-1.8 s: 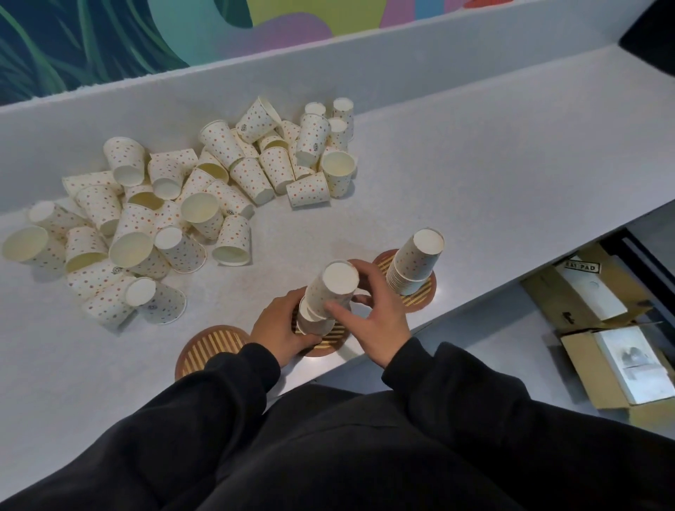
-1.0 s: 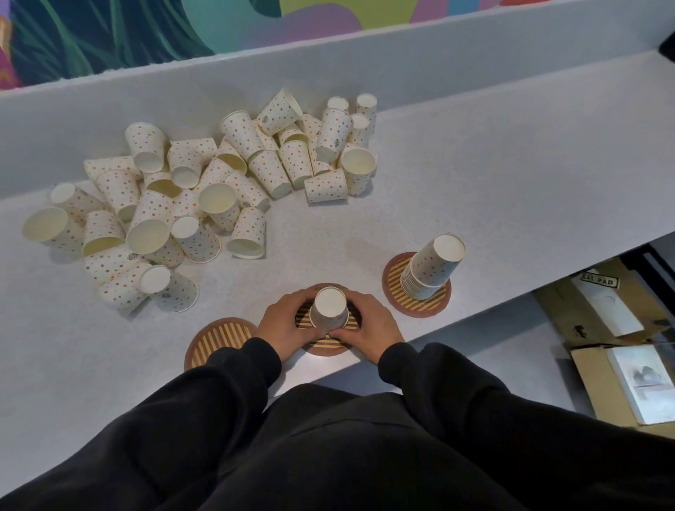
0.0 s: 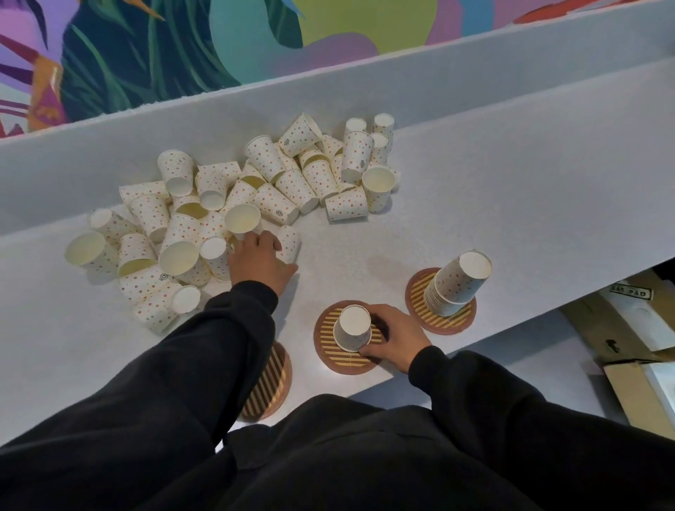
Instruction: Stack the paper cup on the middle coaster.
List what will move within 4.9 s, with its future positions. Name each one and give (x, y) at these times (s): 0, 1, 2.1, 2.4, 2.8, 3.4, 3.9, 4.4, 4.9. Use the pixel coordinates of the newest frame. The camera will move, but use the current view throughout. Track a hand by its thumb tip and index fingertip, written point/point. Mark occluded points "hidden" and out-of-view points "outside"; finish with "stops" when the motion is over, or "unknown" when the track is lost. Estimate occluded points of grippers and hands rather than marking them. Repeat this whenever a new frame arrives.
dotted paper cup: (285, 245) (351, 318) (352, 324) (352, 324) (352, 324) hidden hidden hidden hidden
dotted paper cup: (193, 301) (193, 301) (193, 301) (196, 306) (247, 311) (357, 314) (351, 324) stops
left hand: (296, 265)/(276, 251) (361, 339)/(343, 296) (327, 331)/(322, 295) (216, 310)/(183, 290) (255, 321)/(241, 298) (367, 330)/(350, 290) (356, 345)/(333, 308) (292, 366)/(282, 345) (286, 356)/(275, 339)

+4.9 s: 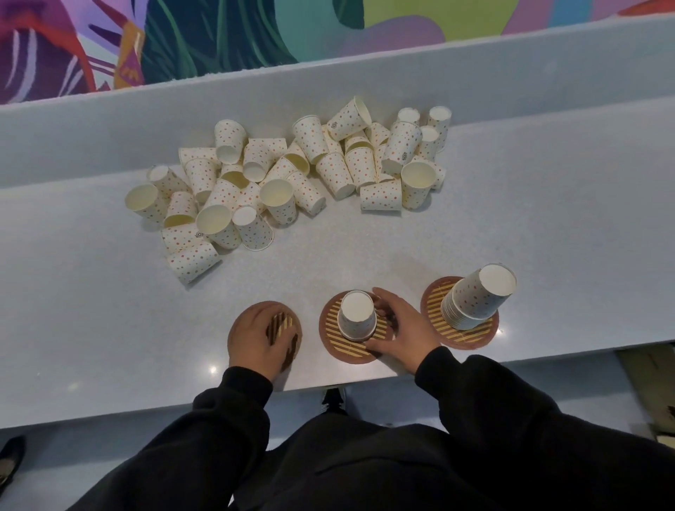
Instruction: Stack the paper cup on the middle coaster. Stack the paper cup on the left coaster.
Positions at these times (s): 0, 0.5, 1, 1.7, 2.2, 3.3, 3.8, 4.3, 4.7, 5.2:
dotted paper cup: (252, 227) (252, 227) (259, 232) (294, 250) (357, 309) hidden hidden hidden hidden hidden
dotted paper cup: (278, 200) (278, 200) (279, 203) (333, 183) (395, 261) (360, 315) (357, 314) (356, 315) (353, 309) (353, 309)
left hand: (289, 329)/(282, 311) (222, 229)/(215, 199) (247, 246)/(255, 217) (289, 266)/(284, 227) (369, 323)/(362, 278) (362, 342)/(345, 299) (360, 340)/(344, 298) (358, 338)/(344, 298) (354, 343)/(347, 296) (207, 256)/(204, 237)
right hand: (368, 344)/(374, 291) (307, 199)/(308, 173) (295, 216)/(260, 202) (326, 200)/(343, 170) (382, 287)/(410, 247) (356, 338)/(368, 298) (354, 340)/(364, 300) (350, 341)/(360, 298) (362, 351)/(376, 284) (253, 205)/(267, 178)

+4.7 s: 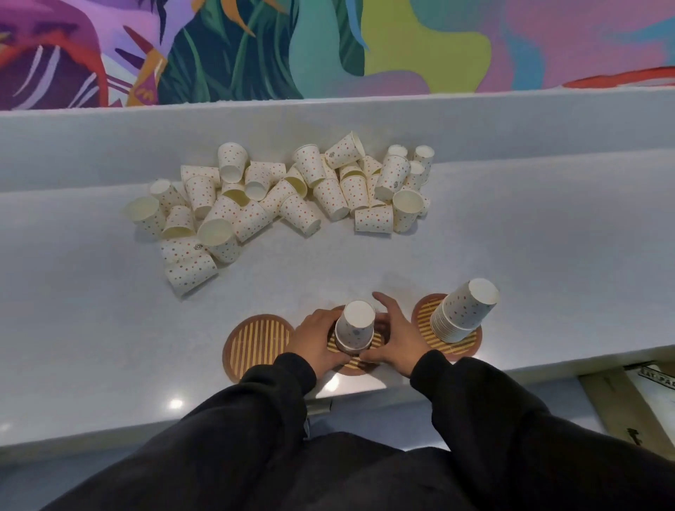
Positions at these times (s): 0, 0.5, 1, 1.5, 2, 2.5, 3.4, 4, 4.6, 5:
dotted paper cup: (191, 273) (197, 276) (204, 279) (176, 264) (196, 242) (240, 246) (353, 324) (350, 330) hidden hidden
dotted paper cup: (219, 240) (219, 240) (224, 241) (225, 237) (246, 230) (301, 220) (413, 263) (377, 298) (354, 315) (354, 316)
left hand: (351, 354)/(344, 309) (210, 265)/(207, 247) (192, 289)/(184, 267) (173, 277)/(158, 251) (184, 244)/(187, 235) (234, 252)/(245, 231) (368, 346)/(350, 306) (371, 347)/(346, 309) (364, 346)/(342, 312) (360, 340)/(345, 304)
right hand: (360, 360)/(373, 297) (268, 214)/(281, 192) (215, 257)/(240, 235) (211, 247)/(236, 229) (234, 242)/(261, 232) (291, 231)/(319, 218) (422, 271)/(441, 240) (379, 298)/(382, 259) (357, 340)/(360, 301) (356, 341)/(361, 305)

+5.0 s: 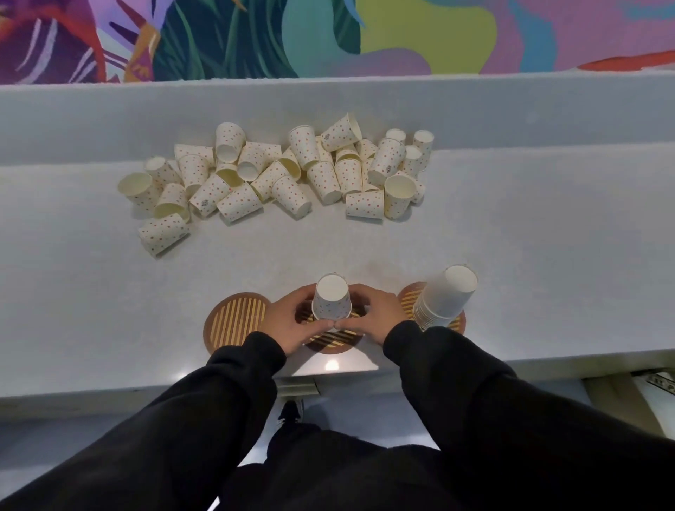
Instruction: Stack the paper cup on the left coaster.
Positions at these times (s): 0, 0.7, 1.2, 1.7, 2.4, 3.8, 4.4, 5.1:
dotted paper cup: (163, 233) (163, 233) (163, 233) (163, 233) (174, 243) hidden hidden hidden
dotted paper cup: (238, 202) (238, 202) (238, 202) (238, 202) (228, 218) (222, 226) (235, 212) (234, 200)
dotted paper cup: (172, 201) (172, 201) (172, 201) (172, 201) (172, 201) (174, 208) (181, 228) (220, 224)
left hand: (335, 322)/(324, 286) (336, 325)/(324, 289) (307, 322)/(307, 288) (171, 223)/(166, 211) (173, 258)/(174, 233) (182, 229)/(171, 218) (149, 225)/(150, 222) (202, 213)/(207, 200)
right hand: (332, 323)/(341, 288) (332, 325)/(341, 290) (353, 330)/(358, 286) (230, 167)/(233, 149) (220, 219)/(223, 199) (207, 237)/(228, 216) (214, 213)/(230, 218) (215, 206)/(237, 201)

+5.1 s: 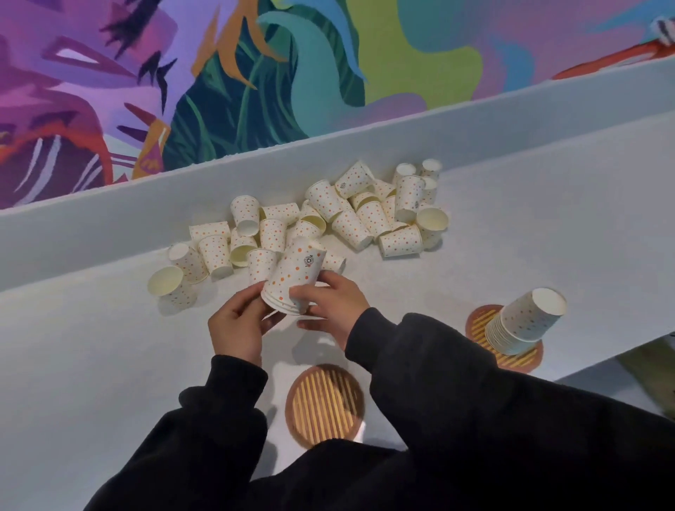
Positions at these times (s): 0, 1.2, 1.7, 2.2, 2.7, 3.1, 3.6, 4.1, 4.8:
dotted paper cup: (293, 276) (430, 347) (422, 351) stops
left hand: (268, 300)/(269, 285) (430, 374)/(410, 341) (431, 383)/(406, 338) (426, 379)/(404, 340) (428, 377)/(402, 337) (428, 378)/(400, 338) (431, 380)/(400, 337) (331, 298)/(332, 268) (318, 283)/(330, 255)
right hand: (289, 292)/(298, 277) (435, 368)/(429, 325) (430, 378)/(424, 337) (429, 378)/(422, 338) (429, 381)/(423, 335) (426, 380)/(421, 336) (429, 384)/(421, 335) (405, 270)/(397, 250) (399, 259)/(397, 247)

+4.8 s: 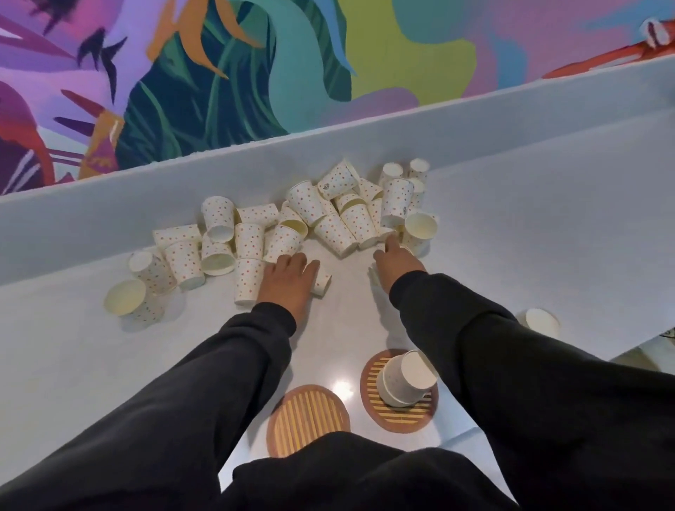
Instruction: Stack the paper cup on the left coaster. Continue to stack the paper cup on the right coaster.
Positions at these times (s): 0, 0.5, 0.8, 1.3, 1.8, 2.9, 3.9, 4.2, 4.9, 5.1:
dotted paper cup: (310, 280) (338, 269) (380, 264) (526, 297) hidden hidden hidden hidden hidden hidden
dotted paper cup: (384, 263) (380, 244) (418, 227) (530, 256) (543, 313) (529, 331) stops
dotted paper cup: (419, 233) (419, 233) (419, 233) (419, 233) (419, 233) (419, 233) (419, 233) (421, 233) (403, 250) (412, 233)
dotted paper cup: (397, 202) (397, 202) (397, 202) (397, 202) (397, 202) (397, 202) (397, 202) (397, 202) (401, 201) (389, 182)
left hand: (301, 296)/(312, 265) (348, 284)/(333, 253) (406, 273)/(384, 239) (556, 300)/(524, 240) (568, 346)/(530, 297) (555, 357)/(558, 319) (444, 218)/(436, 205) (413, 201)/(392, 189) (407, 209)/(382, 204) (395, 194)/(374, 185)
right hand: (386, 268)/(384, 255) (382, 244)/(392, 224) (436, 223)/(437, 212) (556, 263)/(548, 229) (565, 323)/(555, 286) (530, 354)/(523, 323) (490, 250)/(486, 225) (438, 249)/(435, 217) (418, 246)/(425, 243) (434, 230)/(432, 230)

